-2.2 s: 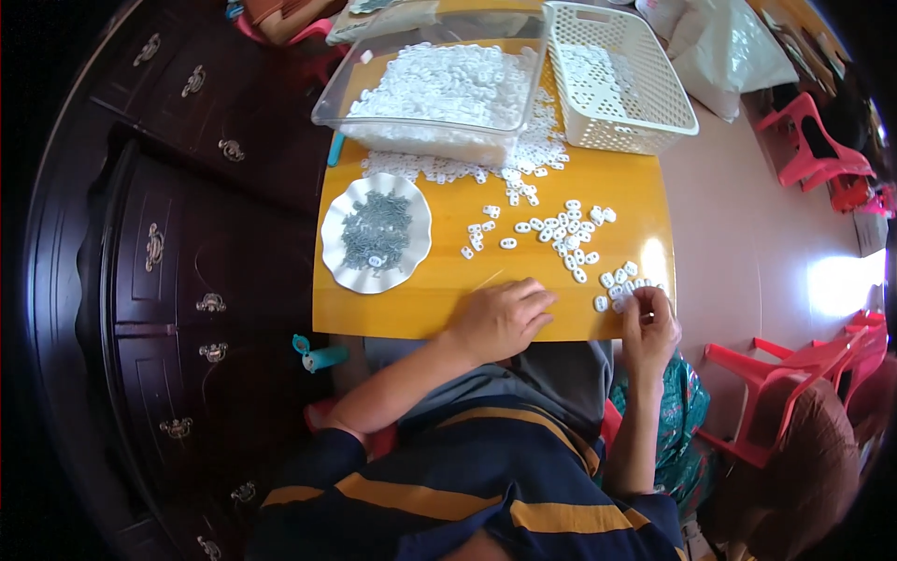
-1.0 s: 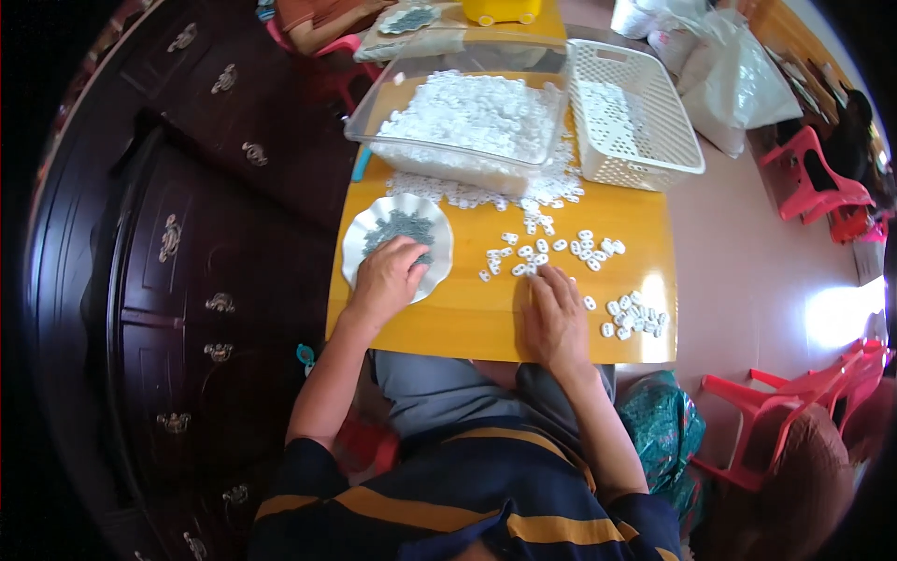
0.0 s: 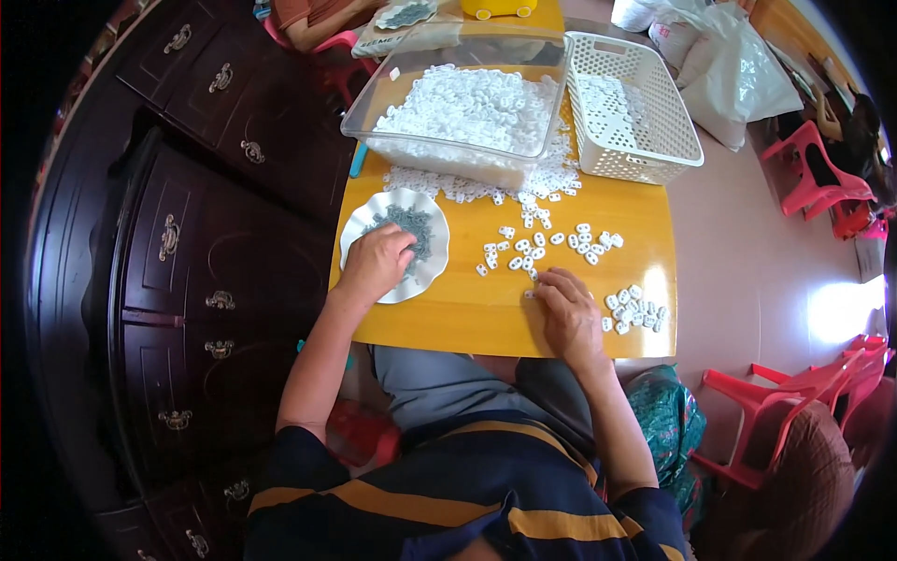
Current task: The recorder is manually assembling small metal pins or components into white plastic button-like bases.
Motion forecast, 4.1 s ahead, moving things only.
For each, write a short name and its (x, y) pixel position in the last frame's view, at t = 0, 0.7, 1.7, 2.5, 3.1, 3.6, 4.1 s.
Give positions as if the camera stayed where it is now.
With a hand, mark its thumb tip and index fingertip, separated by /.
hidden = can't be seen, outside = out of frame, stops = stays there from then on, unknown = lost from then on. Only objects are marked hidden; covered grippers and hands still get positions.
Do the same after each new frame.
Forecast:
pinch of small metal pins: hidden hidden (425, 240) (569, 261) (557, 264) stops
left hand: (411, 252)/(411, 244) (409, 250)/(409, 246) (416, 244)/(416, 237) (562, 262)/(561, 260) (551, 241)/(546, 239) (524, 230)/(519, 230) (394, 245)/(394, 241)
right hand: (549, 303)/(541, 289) (582, 313)/(592, 293) (631, 243)/(630, 233) (631, 263)/(633, 251) (619, 292)/(620, 282) (588, 307)/(589, 301) (587, 313)/(588, 307)

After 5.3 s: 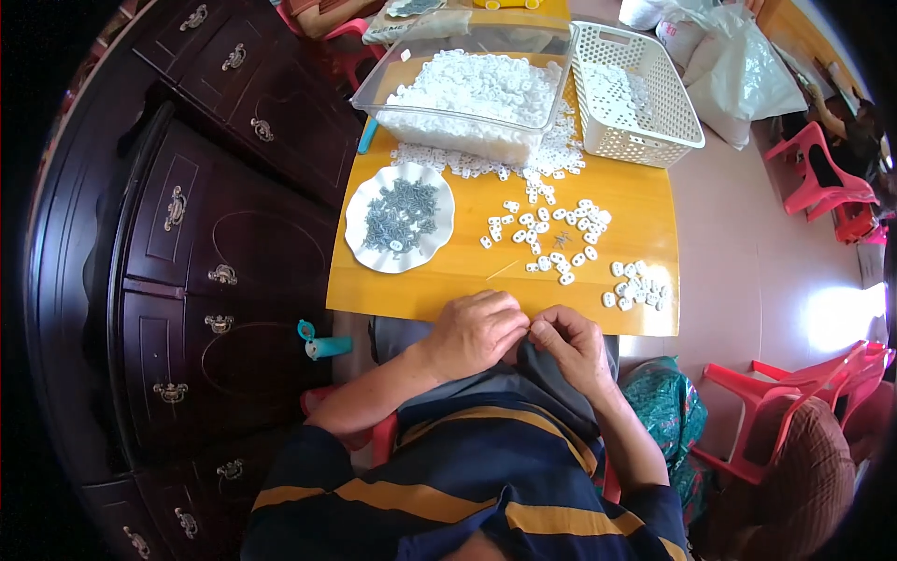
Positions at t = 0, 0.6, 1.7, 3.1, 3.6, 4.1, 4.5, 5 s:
left hand: (522, 330)/(521, 324) (505, 361)/(503, 355) (493, 327)/(493, 325) (526, 363)/(524, 357) (521, 354)/(522, 349) (521, 352)/(522, 348) (524, 357)/(523, 353) (520, 337)/(527, 329)
right hand: (537, 326)/(533, 328) (521, 349)/(518, 359) (536, 264)/(543, 264) (529, 363)/(525, 361) (534, 356)/(534, 343) (533, 356)/(536, 343) (532, 358)/(538, 347) (545, 350)/(553, 342)

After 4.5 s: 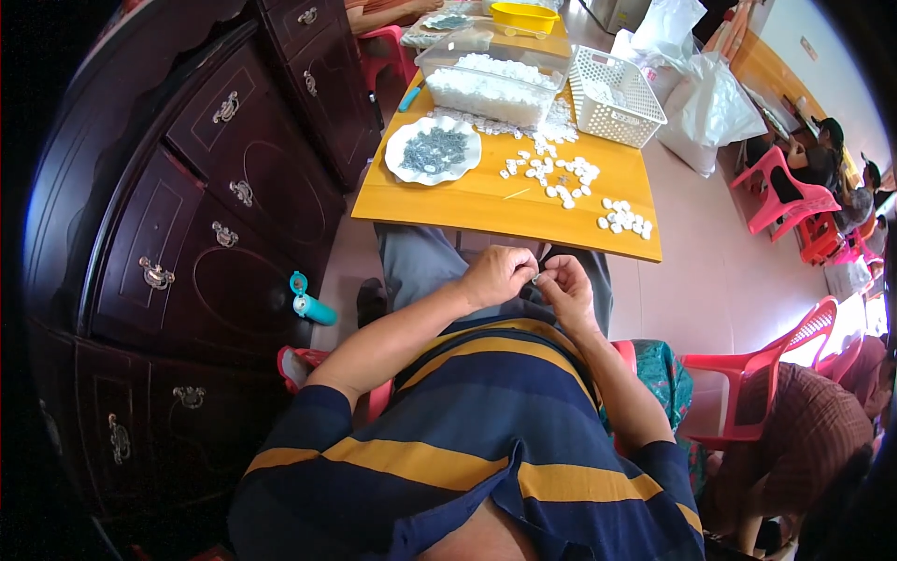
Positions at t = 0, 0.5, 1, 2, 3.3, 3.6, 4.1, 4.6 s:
white oval plastic base: (537, 279) (547, 267) (571, 255) (563, 258) (561, 260) (559, 259) stops
white two-hole plastic cover: hidden hidden (565, 201) (540, 221) (537, 226) (537, 229) (543, 242) (548, 248)
left hand: (534, 269)/(532, 269) (531, 249)/(537, 243) (561, 217)/(566, 202) (539, 221)/(536, 223) (531, 229)/(540, 227) (539, 226)/(545, 223) (544, 237)/(550, 237) (547, 243)/(555, 243)
right hand: (539, 277)/(544, 267) (551, 267)/(558, 260) (574, 254)/(582, 251) (567, 257)/(573, 254) (564, 258)/(567, 254) (564, 257)/(568, 254) (560, 260)/(563, 255) (558, 261)/(561, 255)

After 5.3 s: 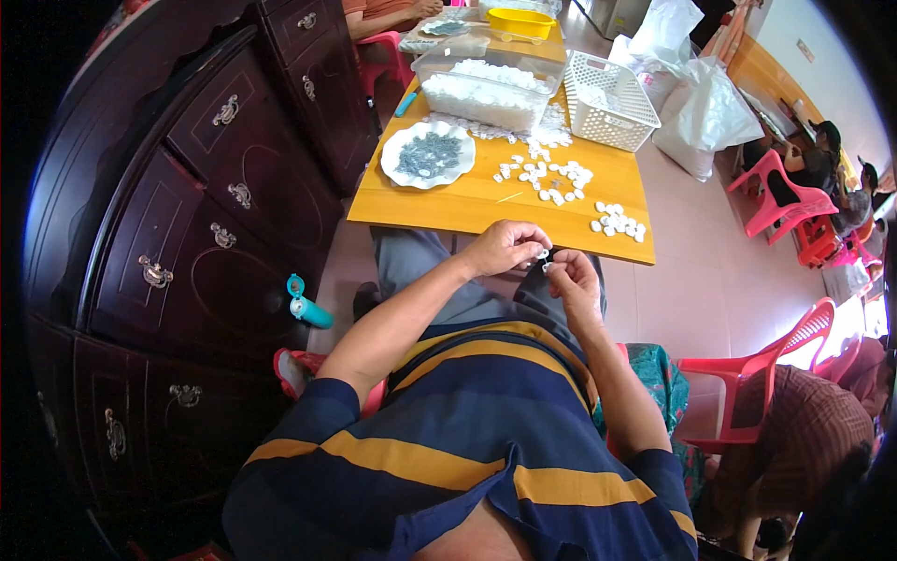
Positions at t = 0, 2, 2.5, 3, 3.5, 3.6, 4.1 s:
left hand: (542, 248)/(548, 248) (551, 281)/(556, 253) (550, 274)/(550, 258) stops

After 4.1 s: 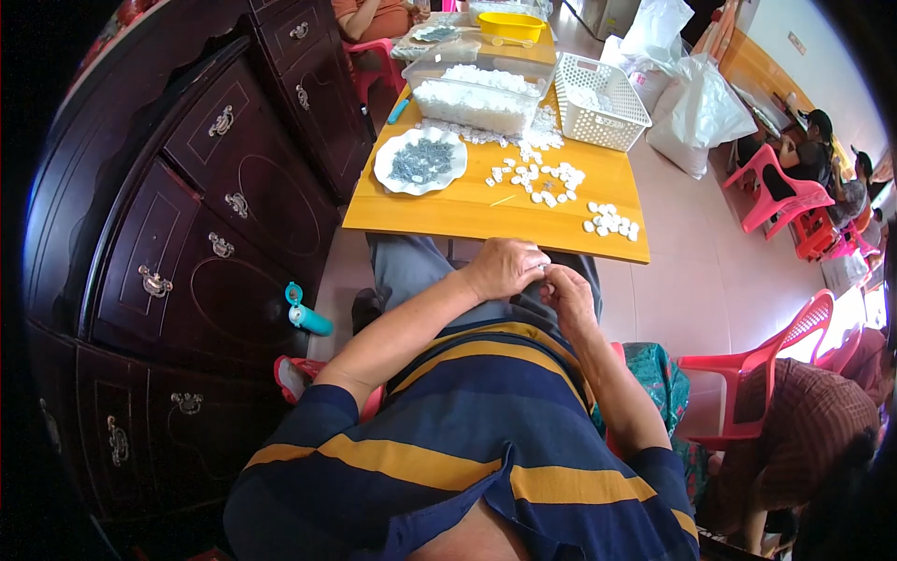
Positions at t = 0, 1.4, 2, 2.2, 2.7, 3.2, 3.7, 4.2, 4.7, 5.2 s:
bunch of assembled white plastic pieces: (610, 223) (610, 223) (624, 232) (639, 233) (640, 245) (640, 256) (641, 265) (636, 271) (632, 277) (683, 247)
left hand: (545, 274)/(544, 263) (587, 332)/(606, 277) (617, 253)/(623, 209) (635, 250)/(639, 217) (661, 251)/(657, 246) (667, 246)/(658, 245) (665, 214)/(663, 227) (660, 211)/(663, 236) (649, 210)/(653, 237) (652, 226)/(650, 248)
right hand: (548, 268)/(539, 270) (636, 238)/(636, 241) (659, 225)/(636, 218) (661, 229)/(639, 220) (658, 257)/(646, 244) (661, 256)/(647, 242) (652, 256)/(642, 245) (640, 259)/(637, 240) (635, 272)/(626, 257) (693, 241)/(689, 229)

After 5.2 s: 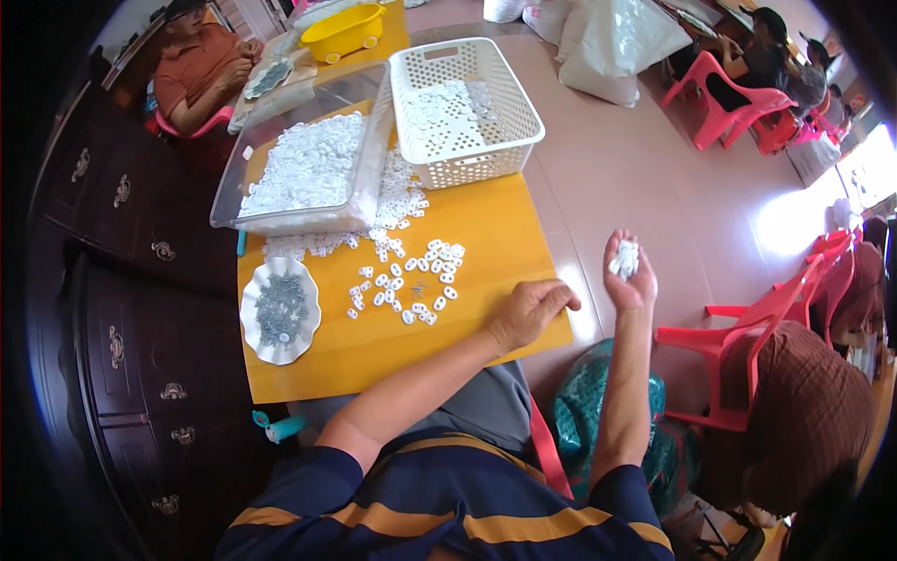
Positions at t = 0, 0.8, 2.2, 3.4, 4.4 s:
small white plastic piece: hidden hidden (435, 319) (431, 318) (459, 338)
left hand: (569, 290)/(574, 308) (465, 369)/(466, 368) (405, 302)/(401, 300) (403, 304)/(397, 306) (418, 334)/(418, 331)
right hand: (637, 244)/(629, 230) (487, 219)/(481, 216) (483, 274)/(481, 266) (440, 324)/(440, 316) (457, 338)/(463, 340)

